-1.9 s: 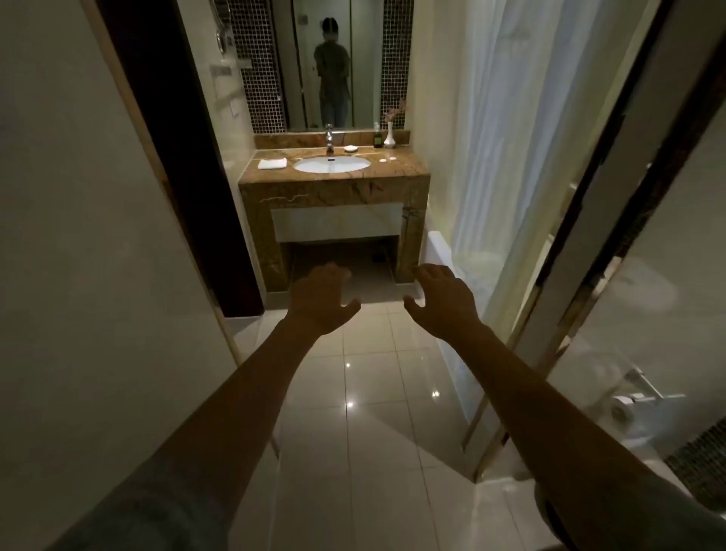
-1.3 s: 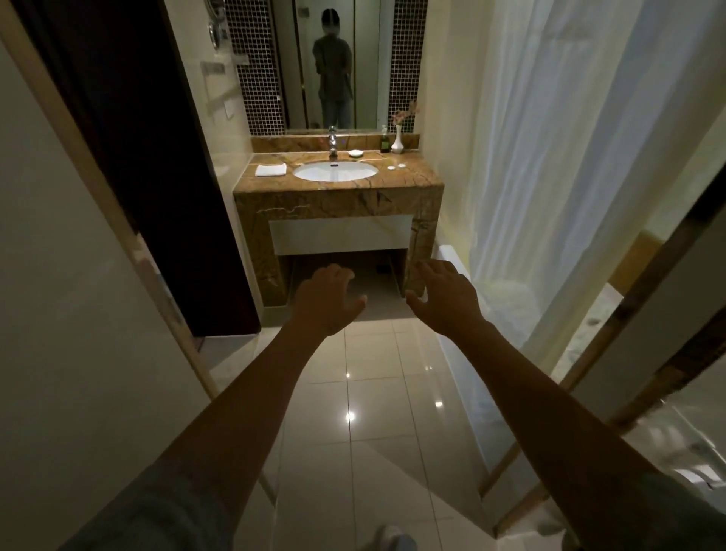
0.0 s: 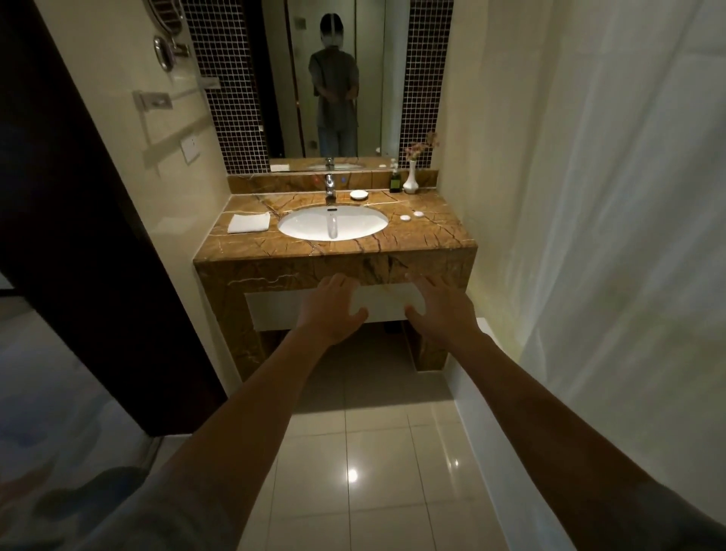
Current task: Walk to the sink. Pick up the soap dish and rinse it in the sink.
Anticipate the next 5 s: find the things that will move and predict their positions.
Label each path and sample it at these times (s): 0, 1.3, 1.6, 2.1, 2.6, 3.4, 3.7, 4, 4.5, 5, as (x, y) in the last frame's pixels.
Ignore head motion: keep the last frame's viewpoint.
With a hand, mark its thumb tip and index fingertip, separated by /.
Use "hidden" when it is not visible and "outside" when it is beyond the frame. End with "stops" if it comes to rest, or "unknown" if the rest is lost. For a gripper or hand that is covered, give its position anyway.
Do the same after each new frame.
small white soap dish: (358, 194) (358, 194) (358, 194) (358, 194) (358, 194) (358, 194) (359, 195) (359, 197) (353, 203) (341, 211)
left hand: (367, 307)/(357, 281) (349, 212)/(343, 204) (330, 200)/(325, 195) (321, 195)/(318, 193) (337, 191)/(334, 187) (352, 194)/(349, 197) (351, 192)/(348, 197) (350, 196)/(346, 200) (344, 202)/(341, 207) (333, 212)/(331, 214)
right hand: (402, 307)/(408, 276) (370, 209)/(372, 195) (345, 200)/(348, 189) (342, 196)/(345, 188) (353, 194)/(355, 187) (364, 194)/(365, 195) (366, 194)/(367, 197) (366, 197)/(366, 198) (361, 203)/(361, 203) (351, 213)/(352, 211)

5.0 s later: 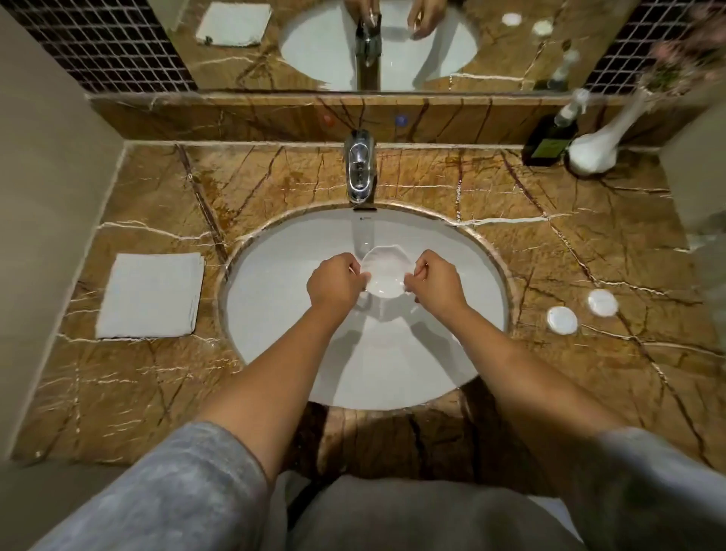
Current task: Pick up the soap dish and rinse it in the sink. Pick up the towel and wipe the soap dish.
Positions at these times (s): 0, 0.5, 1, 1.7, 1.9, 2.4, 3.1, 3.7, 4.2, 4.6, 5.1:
small white soap dish: (387, 272) (377, 284) (361, 291) (213, 296) (160, 321) (88, 358) (82, 361) (124, 332) (267, 293) (330, 271) (353, 258)
white hand towel: (151, 295) (151, 295) (151, 295) (151, 295) (151, 295) (153, 293) (111, 323) (153, 280) (261, 274) (345, 284) (368, 263)
left hand: (365, 273)/(358, 275) (355, 279)/(342, 286) (342, 294)/(328, 298) (177, 302)/(198, 301) (116, 335)/(140, 329) (47, 381)/(66, 370) (46, 390)/(61, 380) (87, 351)/(98, 342) (243, 280)/(259, 274) (305, 267)/(322, 267) (330, 261)/(348, 260)
right hand: (413, 281)/(416, 277) (402, 280)/(411, 284) (387, 284)/(393, 287) (231, 279)/(236, 285) (167, 285)/(184, 293) (162, 280)/(188, 268) (119, 337)/(122, 309) (170, 294)/(159, 265) (276, 305)/(263, 271) (359, 279)/(344, 268) (369, 284)/(372, 264)

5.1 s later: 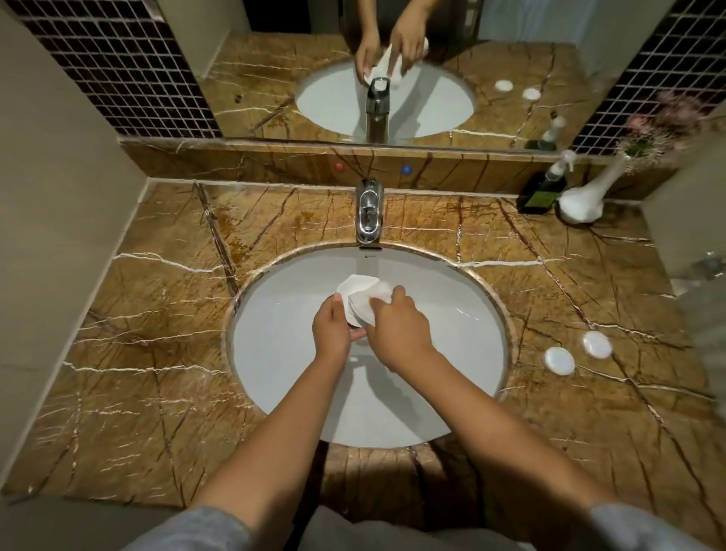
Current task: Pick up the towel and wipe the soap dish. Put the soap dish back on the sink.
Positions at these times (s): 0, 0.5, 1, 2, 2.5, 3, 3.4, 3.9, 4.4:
small white soap dish: (357, 296) (351, 300) (367, 302) (374, 320) (367, 328) (332, 303) (219, 299) (110, 348) (238, 320)
white hand towel: (372, 302) (415, 293) (421, 317) (399, 328) (413, 334) (390, 349) (244, 366) (155, 397) (154, 360)
left hand: (336, 299)/(353, 298) (326, 299)/(338, 300) (339, 306)/(356, 285) (369, 324)/(367, 318) (351, 329)/(351, 326) (327, 317)/(316, 327) (217, 317)/(213, 322) (112, 369)/(112, 374) (231, 329)/(225, 336)
right hand: (373, 323)/(376, 303) (416, 287)/(414, 286) (423, 314)/(423, 315) (397, 313)/(378, 302) (414, 341)/(397, 323) (387, 330)/(379, 315) (225, 339)/(236, 324) (130, 384)/(145, 349) (266, 310)/(269, 312)

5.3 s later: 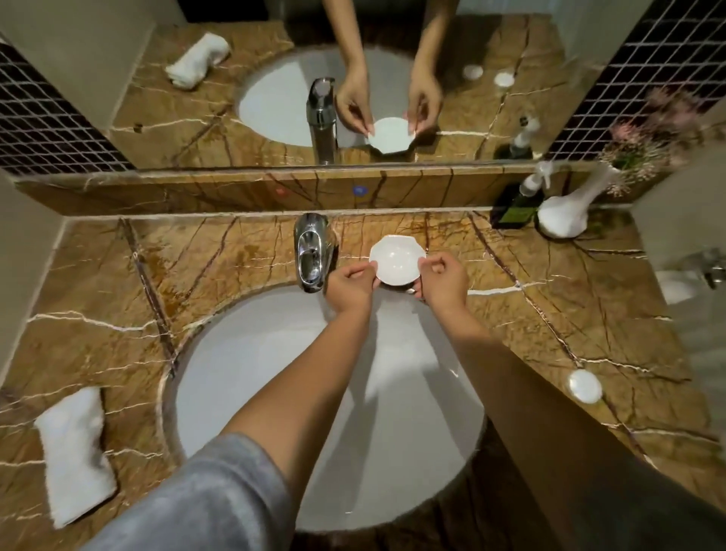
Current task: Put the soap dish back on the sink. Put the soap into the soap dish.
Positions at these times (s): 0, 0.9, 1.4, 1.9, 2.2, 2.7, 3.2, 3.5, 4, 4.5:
round white soap: (585, 386) (585, 386) (585, 386) (584, 385) (576, 383) (542, 403) (529, 409) (476, 344) (393, 247) (392, 243)
round white soap: (544, 407) (544, 407) (544, 407) (544, 407) (544, 407) (538, 406) (525, 411) (474, 345) (393, 250) (392, 247)
left hand: (374, 266)/(370, 268) (370, 252)/(369, 256) (432, 298)/(430, 303) (522, 377)/(520, 366) (517, 377)/(516, 362) (500, 372)/(502, 361) (462, 364)/(468, 354) (391, 345)/(398, 336) (329, 330)/(335, 320) (338, 335)/(344, 331)
right hand: (424, 260)/(424, 268) (419, 244)/(421, 252) (481, 307)/(483, 299) (578, 394)/(590, 374) (572, 390)/(582, 366) (533, 414)/(544, 384) (525, 418)/(526, 387) (470, 351)/(471, 329) (389, 257)/(390, 239) (383, 255)/(393, 231)

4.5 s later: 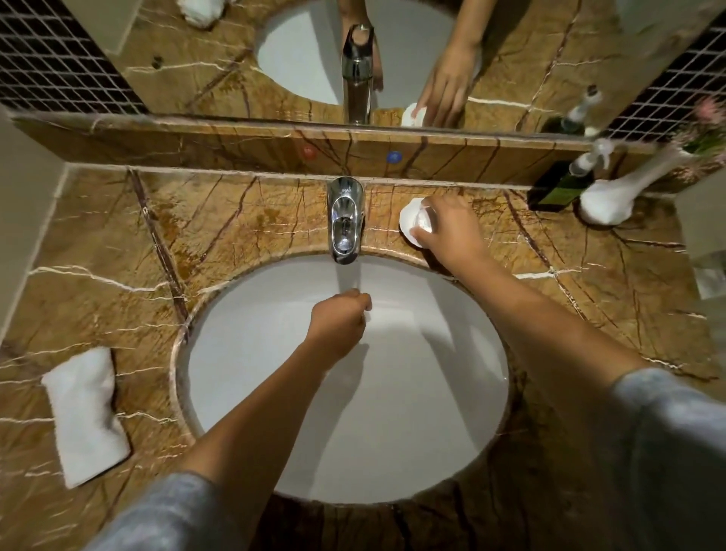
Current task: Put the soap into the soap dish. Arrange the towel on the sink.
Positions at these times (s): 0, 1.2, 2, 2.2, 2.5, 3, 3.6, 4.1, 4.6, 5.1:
white hand towel: (86, 416) (86, 416) (101, 403) (107, 398) (114, 386) (133, 385) (55, 326) (117, 382) (119, 379) (131, 373)
left hand: (360, 310)/(366, 307) (308, 341)/(315, 322) (52, 440)/(55, 437) (81, 402)/(89, 409) (83, 395)/(64, 388) (121, 421)/(91, 393) outside (53, 447)/(57, 432) (43, 397)/(35, 358) (97, 386)/(75, 345)
right hand: (415, 230)/(426, 205) (371, 312)/(363, 291) (87, 444)/(91, 412) (93, 437)/(98, 414) (106, 401)/(114, 378) (129, 374)/(117, 363) (29, 317)/(38, 298) (101, 470)/(128, 446) (130, 389)/(127, 351) (114, 396)/(119, 349)

